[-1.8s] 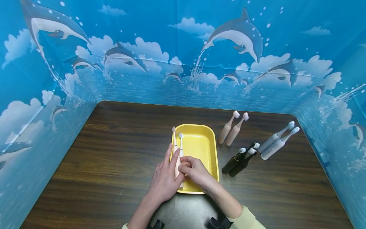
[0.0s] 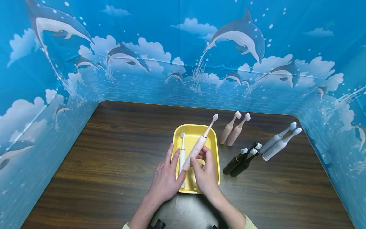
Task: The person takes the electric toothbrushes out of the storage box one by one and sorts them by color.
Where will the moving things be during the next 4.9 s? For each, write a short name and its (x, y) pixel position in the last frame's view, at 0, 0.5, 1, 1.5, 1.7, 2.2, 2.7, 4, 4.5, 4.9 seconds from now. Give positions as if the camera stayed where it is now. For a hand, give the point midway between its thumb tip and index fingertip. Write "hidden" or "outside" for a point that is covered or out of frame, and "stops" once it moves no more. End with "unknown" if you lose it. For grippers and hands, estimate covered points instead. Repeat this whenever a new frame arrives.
pink electric toothbrush: (200, 144) (200, 145) (214, 138) (230, 133) (237, 130) (262, 125) (277, 124) (302, 122) (292, 125) (284, 127)
right hand: (190, 152) (190, 155) (202, 149) (214, 144) (220, 141) (239, 135) (251, 132) (274, 124) (269, 127) (265, 131)

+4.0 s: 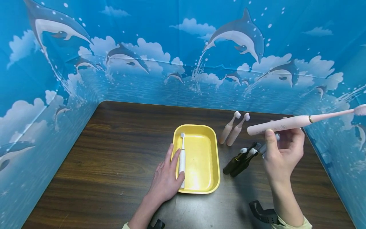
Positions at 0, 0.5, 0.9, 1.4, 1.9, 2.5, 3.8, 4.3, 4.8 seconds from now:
pink electric toothbrush: (301, 121) (291, 124) (284, 126) (277, 127) (271, 130) (264, 131) (255, 131) (252, 131) (249, 131)
right hand: (273, 123) (268, 127) (265, 130) (261, 133) (257, 136) (251, 138) (246, 138) (244, 138) (242, 138)

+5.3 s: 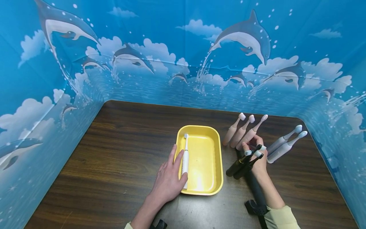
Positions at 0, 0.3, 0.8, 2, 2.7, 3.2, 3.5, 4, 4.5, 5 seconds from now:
white electric toothbrush: (185, 160) (185, 160) (185, 160) (185, 160) (185, 160) (185, 160) (185, 160) (183, 157) (185, 155) (192, 147)
right hand: (243, 139) (242, 140) (241, 140) (279, 136) (216, 153) (187, 154) (186, 155) (180, 164) (179, 165) (186, 155)

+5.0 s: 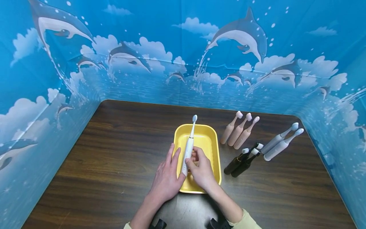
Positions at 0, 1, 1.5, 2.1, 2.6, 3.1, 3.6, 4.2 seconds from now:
white electric toothbrush: (189, 146) (228, 134) (269, 135) (306, 145) (315, 147) (305, 149) (296, 152) (291, 148)
right hand: (184, 154) (216, 145) (250, 144) (282, 150) (295, 152) (292, 154) (288, 156) (284, 153)

